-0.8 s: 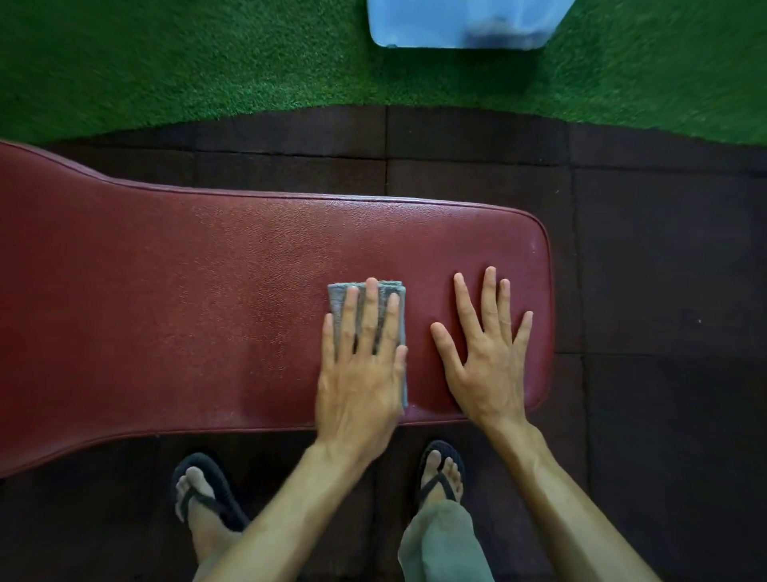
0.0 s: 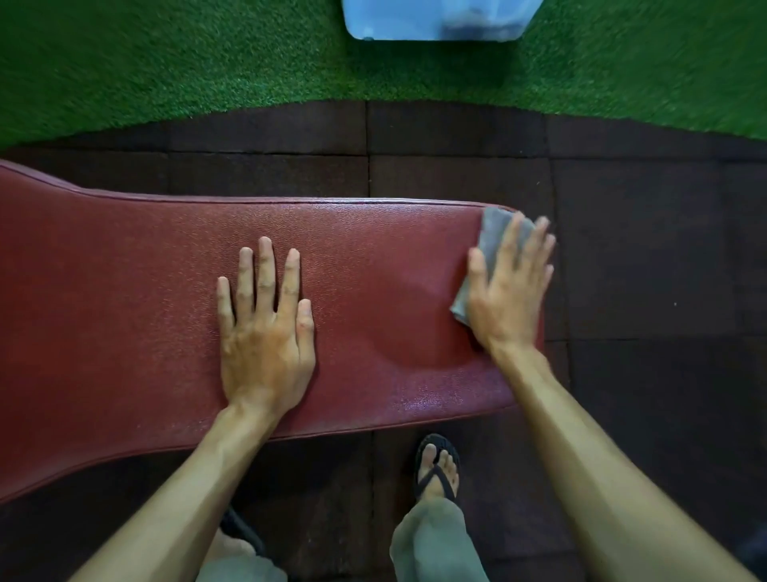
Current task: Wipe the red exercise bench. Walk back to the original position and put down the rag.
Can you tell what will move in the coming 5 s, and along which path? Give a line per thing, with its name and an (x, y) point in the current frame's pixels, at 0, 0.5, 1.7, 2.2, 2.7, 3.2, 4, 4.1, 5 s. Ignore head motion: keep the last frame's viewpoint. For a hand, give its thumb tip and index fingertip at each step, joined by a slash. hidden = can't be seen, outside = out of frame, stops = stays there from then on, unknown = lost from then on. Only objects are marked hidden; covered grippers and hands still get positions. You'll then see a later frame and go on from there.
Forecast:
folded gray rag: (493, 262) (406, 339) outside outside outside outside outside outside outside
left hand: (300, 304)/(284, 254) (299, 304)/(284, 253) outside/(388, 563) outside outside outside outside outside outside
right hand: (477, 253)/(518, 223) (384, 366)/(412, 306) outside outside outside outside outside outside outside

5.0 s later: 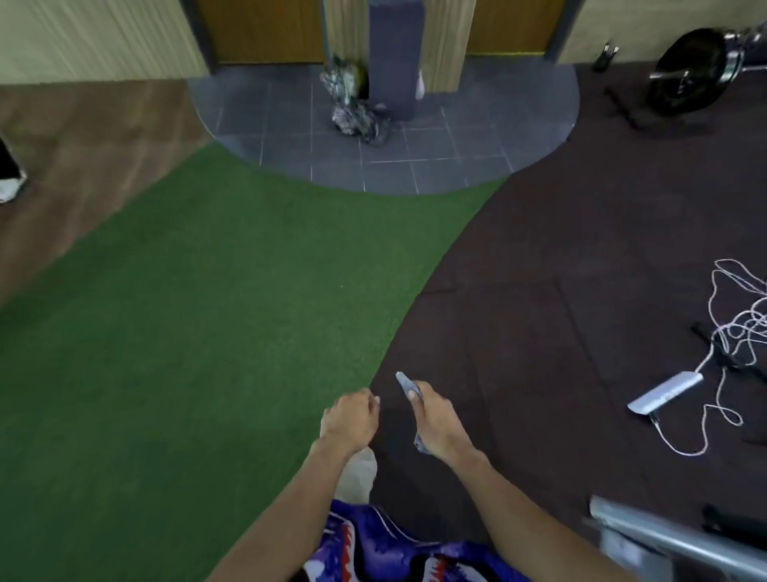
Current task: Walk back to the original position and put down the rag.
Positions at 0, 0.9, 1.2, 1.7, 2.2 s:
folded gray rag: (410, 389) (400, 78) (392, 28) outside outside
left hand: (375, 398)/(369, 413) (379, 71)/(376, 84) (371, 19)/(368, 29) outside outside
right hand: (412, 390)/(405, 386) (401, 73)/(400, 83) (390, 24)/(391, 30) outside outside

